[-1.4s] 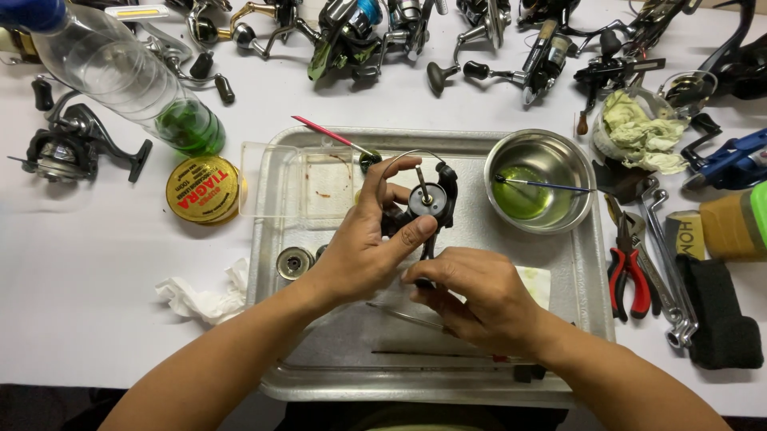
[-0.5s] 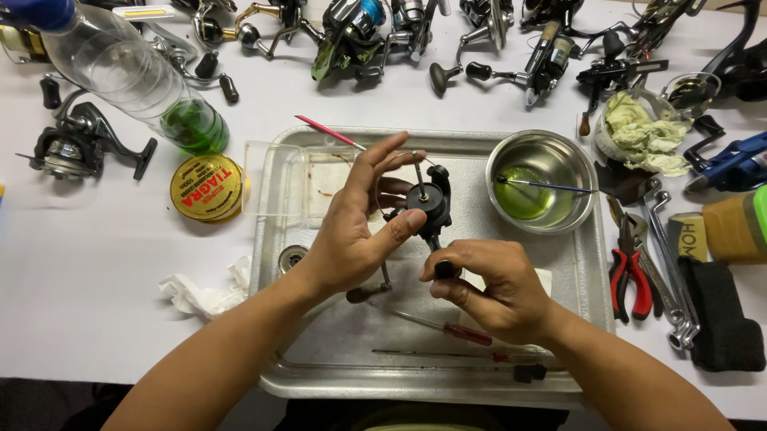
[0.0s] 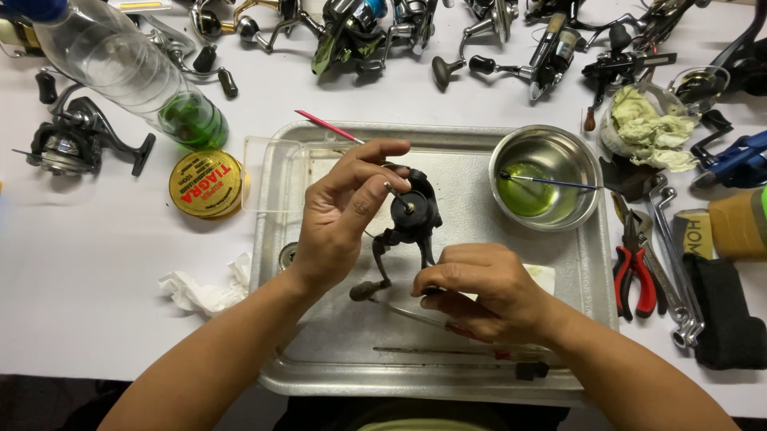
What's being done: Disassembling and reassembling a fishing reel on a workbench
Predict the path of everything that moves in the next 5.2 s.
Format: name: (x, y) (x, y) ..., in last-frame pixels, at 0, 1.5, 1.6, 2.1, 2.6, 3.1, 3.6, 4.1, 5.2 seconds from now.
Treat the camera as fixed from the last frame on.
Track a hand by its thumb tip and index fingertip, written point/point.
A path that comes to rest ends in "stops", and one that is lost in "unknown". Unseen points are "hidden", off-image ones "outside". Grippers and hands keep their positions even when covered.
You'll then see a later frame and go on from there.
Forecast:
black spinning fishing reel: (412, 215) (426, 219) (425, 222) (422, 244) (465, 186) (494, 170) (461, 188) (463, 204) (512, 184)
left hand: (382, 181)/(406, 184) (425, 229)/(416, 169) (435, 230)/(436, 196) (440, 248)/(443, 223) (418, 248)/(432, 210) (450, 266)/(460, 249) (386, 179)/(369, 176) (406, 204)/(394, 198) (443, 273)/(429, 270)
right hand: (418, 297)/(409, 292) (436, 305)/(429, 302) (435, 305)/(428, 300) (449, 298)/(435, 296) (548, 204)/(517, 221) (598, 182)/(559, 190) (483, 253)/(473, 244) (533, 234)/(511, 279) (631, 197)/(587, 241)

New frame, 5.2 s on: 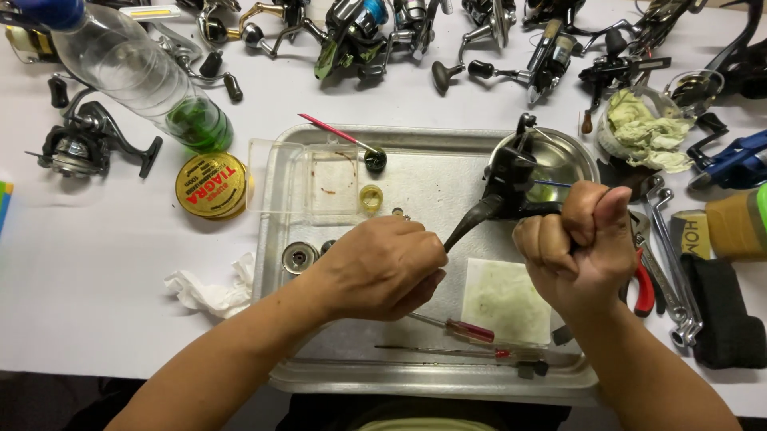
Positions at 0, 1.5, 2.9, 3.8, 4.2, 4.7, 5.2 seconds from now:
black spinning fishing reel: (508, 182) (460, 214) (496, 196) (498, 188) (471, 207) (486, 203) (475, 208)
left hand: (442, 269)/(429, 267) (447, 254)/(433, 253) (467, 313)/(448, 305) (434, 271)/(418, 269) (480, 313)/(444, 323) (402, 201)/(387, 202) (478, 349)/(465, 334)
right hand: (622, 193)/(581, 237) (550, 217)/(526, 269) (612, 198)/(578, 253) (613, 199)/(575, 250) (567, 222)/(543, 273) (580, 219)/(555, 268) (577, 231)/(551, 280)

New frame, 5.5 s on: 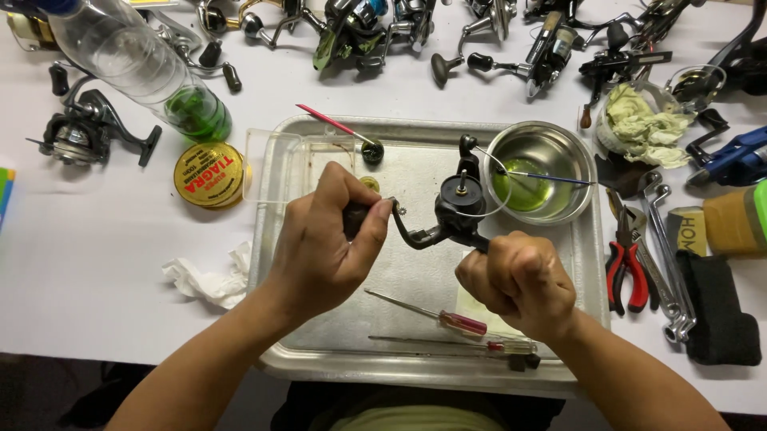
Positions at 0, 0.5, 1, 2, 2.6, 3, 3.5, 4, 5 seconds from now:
black spinning fishing reel: (460, 206) (424, 239) (392, 226) (312, 134) (321, 151) (332, 158) (359, 186) (369, 214) (377, 224)
brass washer: (392, 207) (392, 207) (392, 207) (392, 207) hidden hidden hidden (397, 219) (411, 232)
left hand: (385, 208)/(368, 207) (363, 242)/(382, 203) (398, 273)/(409, 204) (337, 150)/(318, 99) (348, 165)/(332, 131) (357, 174)/(344, 135) (384, 202)/(376, 168) (395, 239)/(398, 202) (394, 243)/(401, 213)
right hand: (529, 256)/(510, 296) (501, 315)/(502, 326) (504, 242)/(458, 224) (428, 218)/(419, 212) (385, 210)/(401, 197) (399, 195)/(399, 222) (458, 206)/(444, 195) (404, 218)/(393, 213) (417, 237)/(411, 224)

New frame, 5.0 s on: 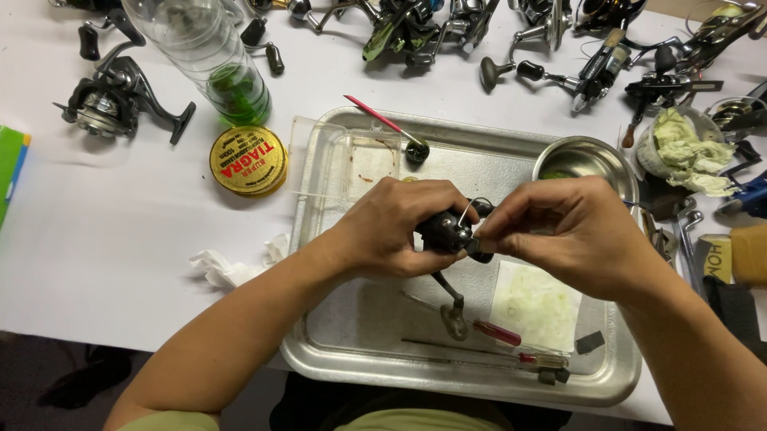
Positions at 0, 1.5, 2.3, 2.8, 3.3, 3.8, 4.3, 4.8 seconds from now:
black spinning fishing reel: (443, 231) (441, 221) (418, 190) (349, 139) (347, 145) (354, 145) (362, 148) (398, 177)
brass washer: (475, 242) (470, 233) (435, 185) (355, 125) (355, 130) (365, 132) (372, 137) (414, 172)
left hand: (460, 253)/(471, 222) (459, 207)/(454, 198) (452, 195)/(430, 164) (394, 124)/(359, 117) (393, 127)/(354, 119) (396, 130)/(361, 119) (401, 135)/(365, 123) (437, 177)/(408, 149)
right hand: (486, 249)/(481, 235) (479, 235)/(481, 221) (507, 201)/(512, 192) (454, 219)/(448, 213) (450, 212)/(451, 209) (449, 216)/(457, 211) (442, 218)/(446, 213) (491, 212)/(485, 207)

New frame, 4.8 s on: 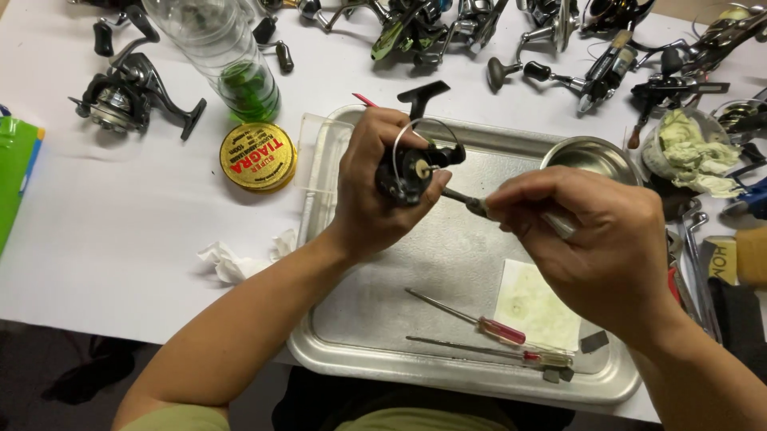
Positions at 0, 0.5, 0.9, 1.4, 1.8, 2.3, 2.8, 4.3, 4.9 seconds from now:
black spinning fishing reel: (406, 174) (427, 206) (437, 221) (445, 219) (438, 212) (335, 128) (368, 154) (343, 125) (443, 201)
gold reel spool: (332, 238) (332, 238) (332, 238) (332, 238) (332, 238) (332, 238) hidden (414, 238) (518, 194)
brass washer: (422, 169) (446, 204) (455, 220) (414, 182) (382, 151) (340, 113) (383, 144) (349, 108) hidden
small metal ring washer: (485, 206) (459, 207) (466, 225) (476, 219) (463, 210) (340, 113) (383, 144) (349, 108) hidden
left hand: (444, 174)/(416, 146) (458, 204)/(444, 176) (459, 209)/(450, 194) (461, 202)/(455, 191) (464, 205)/(446, 180) (376, 114)/(335, 103) (409, 146)/(370, 124) (382, 117)/(341, 99) (478, 233)/(449, 179)
right hand: (497, 209)/(491, 203) (469, 220)/(466, 203) (476, 228)/(474, 218) (482, 223)/(484, 212) (456, 222)/(473, 199) (416, 222)/(431, 226) (395, 237)/(417, 235) (414, 260)/(407, 222) (529, 218)/(531, 169)

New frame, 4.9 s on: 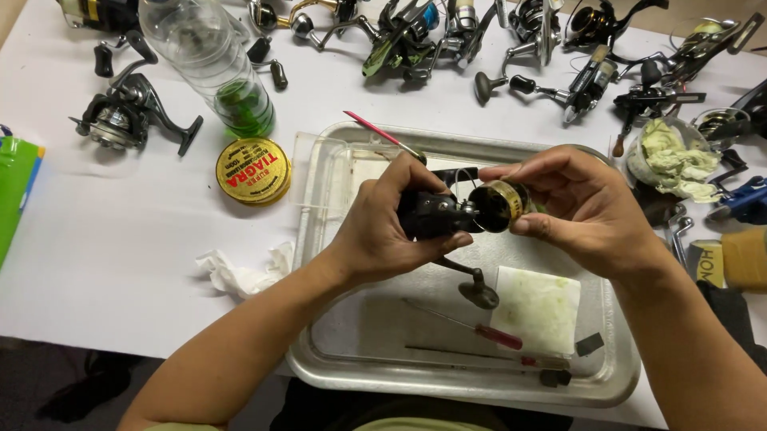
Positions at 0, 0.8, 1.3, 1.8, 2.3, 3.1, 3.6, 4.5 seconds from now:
black spinning fishing reel: (431, 213) (435, 219) (441, 217) (361, 154) (383, 159) (448, 235) (452, 231) (460, 242)
gold reel spool: (500, 206) (476, 223) (473, 215) (389, 138) (390, 139) (500, 242) (500, 234) (512, 238)
black drag knob: (366, 251) (366, 251) (366, 251) (366, 251) (385, 247) (529, 242) (516, 236) (516, 243)
left hand: (466, 243)/(437, 192) (468, 253)/(437, 198) (469, 256)/(441, 196) (398, 160)/(389, 129) (374, 137)/(401, 128) (472, 252)/(486, 229) (479, 247)/(487, 232) (489, 270)/(492, 235)
right hand: (514, 228)/(514, 181) (487, 248)/(490, 204) (476, 243)/(486, 188) (487, 149)/(481, 162) (377, 259)/(376, 258) (504, 262)/(513, 226) (496, 257)/(503, 231) (505, 250)/(507, 243)

